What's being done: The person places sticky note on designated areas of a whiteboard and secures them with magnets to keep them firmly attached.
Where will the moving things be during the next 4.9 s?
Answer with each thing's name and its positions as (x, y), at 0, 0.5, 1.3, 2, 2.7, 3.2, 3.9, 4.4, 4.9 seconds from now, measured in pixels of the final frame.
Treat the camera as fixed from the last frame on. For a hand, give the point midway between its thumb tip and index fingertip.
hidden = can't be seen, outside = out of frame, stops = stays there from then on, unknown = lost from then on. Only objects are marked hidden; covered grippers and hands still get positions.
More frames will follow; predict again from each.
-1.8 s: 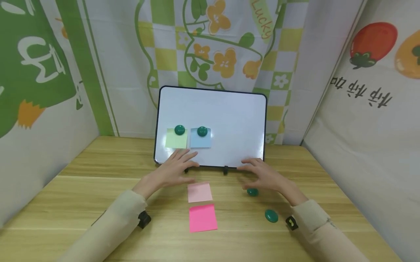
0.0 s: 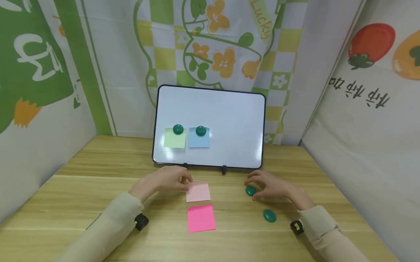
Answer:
light pink sticky note: (198, 192) (199, 192) (193, 196) (196, 192) (204, 184) (211, 173) (223, 154) (226, 148) (225, 144)
round green magnet: (251, 191) (251, 191) (251, 192) (251, 191) (249, 184) (246, 175) (239, 159) (234, 149) (229, 141)
left hand: (185, 185) (183, 186) (182, 185) (184, 181) (191, 174) (198, 163) (207, 146) (211, 140) (209, 135)
right hand: (242, 189) (243, 190) (243, 190) (242, 190) (241, 184) (238, 175) (232, 160) (227, 149) (221, 141)

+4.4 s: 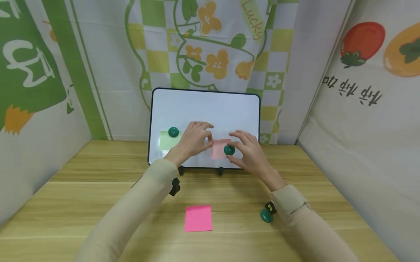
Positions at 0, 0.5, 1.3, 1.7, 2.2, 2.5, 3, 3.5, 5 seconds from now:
light pink sticky note: (221, 149) (220, 146) (217, 141) stops
round green magnet: (229, 150) (224, 142) (220, 136) stops
left hand: (206, 141) (204, 137) (205, 132) (206, 131) (206, 130) (205, 129) (205, 130) (205, 130) (199, 140)
right hand: (222, 151) (216, 142) (213, 135) (212, 135) (211, 135) (211, 134) (211, 134) (212, 134) (219, 144)

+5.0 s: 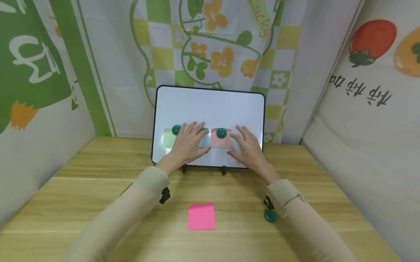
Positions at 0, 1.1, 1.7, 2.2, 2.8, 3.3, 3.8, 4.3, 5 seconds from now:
hot pink sticky note: (201, 217) (201, 217) (201, 217) (201, 217) (201, 217) (201, 217) (200, 214) (204, 211) (208, 206)
left hand: (203, 139) (199, 159) (199, 173) (194, 188) (193, 200) (188, 206) (187, 205) (192, 199) (196, 195)
right hand: (223, 143) (232, 162) (235, 173) (241, 186) (252, 199) (255, 206) (259, 212) stops

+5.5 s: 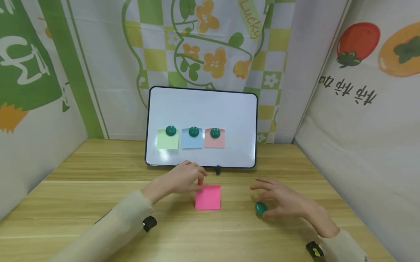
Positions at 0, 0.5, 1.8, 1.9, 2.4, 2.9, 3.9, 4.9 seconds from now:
hot pink sticky note: (208, 198) (212, 187) (228, 158) (230, 157) (237, 152) (237, 145) (236, 142) (237, 140)
round green magnet: (261, 209) (258, 197) (244, 169) (244, 167) (245, 161) (245, 150) (243, 138) (238, 134)
left hand: (195, 188) (200, 179) (217, 151) (218, 150) (225, 145) (225, 139) (223, 134) (224, 130)
right hand: (253, 208) (250, 197) (237, 167) (237, 166) (239, 161) (238, 151) (236, 138) (231, 134)

